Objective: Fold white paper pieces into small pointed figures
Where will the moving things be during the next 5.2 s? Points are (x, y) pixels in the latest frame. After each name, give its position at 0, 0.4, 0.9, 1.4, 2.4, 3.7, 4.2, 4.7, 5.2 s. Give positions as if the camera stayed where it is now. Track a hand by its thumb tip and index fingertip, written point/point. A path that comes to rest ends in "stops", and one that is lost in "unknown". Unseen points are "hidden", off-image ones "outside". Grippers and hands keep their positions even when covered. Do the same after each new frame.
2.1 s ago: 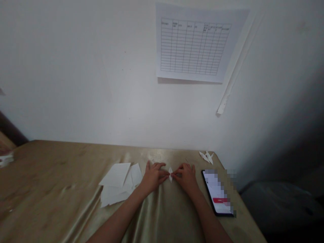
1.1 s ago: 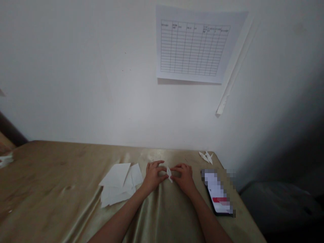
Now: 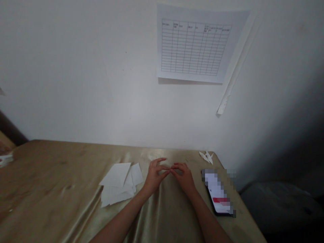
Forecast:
white folded paper crane: (170, 171) (170, 171) (170, 172) (169, 173) (171, 174) (169, 178) (172, 175) stops

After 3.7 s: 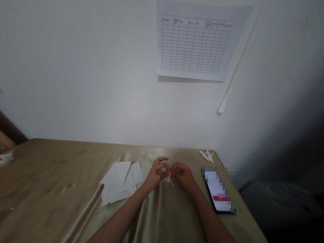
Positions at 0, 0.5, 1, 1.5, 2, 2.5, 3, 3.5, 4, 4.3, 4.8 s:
white folded paper crane: (170, 176) (172, 173) (172, 174) (172, 174) (171, 175) (172, 174) (171, 173) (169, 166) (171, 166) (171, 168) (170, 173)
left hand: (170, 172)/(169, 172) (171, 171)/(170, 170) (170, 171)/(170, 170) (170, 169)/(169, 168) (169, 170)/(169, 170) (168, 168)/(169, 169) (168, 170)/(168, 169) (165, 164)/(164, 164) (164, 164)/(165, 163) (164, 165)/(167, 162) (166, 172)/(166, 173)
right hand: (171, 173)/(171, 172) (174, 169)/(174, 169) (172, 168)/(173, 165) (171, 169)/(172, 170) (170, 170)/(171, 171) (172, 168)/(172, 169) (171, 168)/(171, 168) (172, 167)/(172, 169) (173, 168)/(173, 170) (174, 171)/(175, 173) (174, 172)/(175, 173)

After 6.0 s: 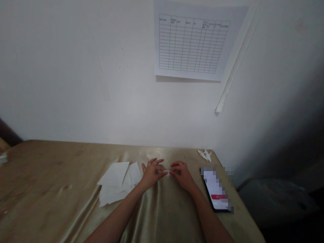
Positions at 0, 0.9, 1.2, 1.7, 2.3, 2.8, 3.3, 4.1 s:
white folded paper crane: (168, 173) (168, 175) (168, 176) (168, 175) (167, 173) (167, 171) (167, 169) (194, 159)
left hand: (167, 174)/(165, 175) (165, 175)/(163, 176) (164, 176)/(164, 177) (164, 175)/(164, 176) (162, 173)/(161, 174) (163, 171)/(161, 171) (162, 169)/(162, 161) (164, 171)/(164, 165)
right hand: (169, 173)/(169, 173) (172, 174)/(172, 175) (172, 176)/(172, 176) (173, 175)/(173, 175) (174, 170)/(172, 168) (174, 172)/(174, 172) (175, 170)/(174, 171) (201, 162)/(202, 163)

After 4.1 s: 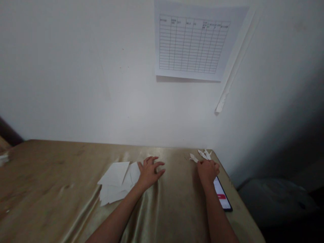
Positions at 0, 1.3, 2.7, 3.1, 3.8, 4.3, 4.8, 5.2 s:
white square paper sheet: (114, 173) (114, 173) (118, 173) (119, 172) (122, 170) (145, 163) (170, 169) (169, 170)
left hand: (164, 171)/(164, 165) (165, 175)/(166, 166) (125, 173)/(122, 172) (124, 174)/(122, 172) (118, 171)/(118, 173) (145, 164)/(147, 165) (168, 174)/(171, 173) (166, 175)/(170, 164)
right hand: (201, 162)/(202, 163) (179, 164)/(179, 157) (175, 170)/(174, 162) (175, 169)/(174, 162) (175, 170)/(174, 162) (176, 169)/(174, 162) (178, 166)/(175, 161) (173, 172)/(169, 163)

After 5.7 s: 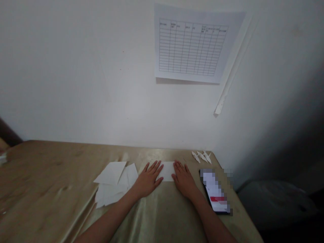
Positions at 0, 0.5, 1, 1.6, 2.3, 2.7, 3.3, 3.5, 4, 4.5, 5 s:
left hand: (162, 179)/(165, 167) (161, 181)/(166, 172) (163, 178)/(163, 176) (159, 174)/(162, 168) (160, 176)/(162, 175) (159, 176)/(162, 174) stops
right hand: (173, 175)/(172, 164) (171, 184)/(170, 170) (176, 173)/(173, 173) (174, 172)/(174, 165) (173, 175)/(173, 175) (173, 175)/(173, 175) (174, 174)/(173, 175) (174, 174)/(173, 176) (175, 174)/(174, 176) (174, 174)/(174, 176) (169, 175)/(174, 172)

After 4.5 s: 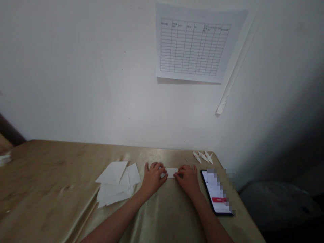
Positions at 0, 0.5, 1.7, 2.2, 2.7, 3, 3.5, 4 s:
left hand: (166, 175)/(166, 174) (168, 177)/(166, 173) (156, 178)/(162, 172) (164, 177)/(163, 172) (166, 178)/(163, 171) (162, 178)/(163, 172) (157, 178)/(162, 173) (166, 178)/(163, 172)
right hand: (176, 174)/(176, 176) (171, 175)/(176, 172) (180, 178)/(176, 170) (172, 177)/(176, 170) (172, 178)/(176, 169) (175, 178)/(176, 169) (181, 178)/(177, 169) (172, 178)/(176, 169)

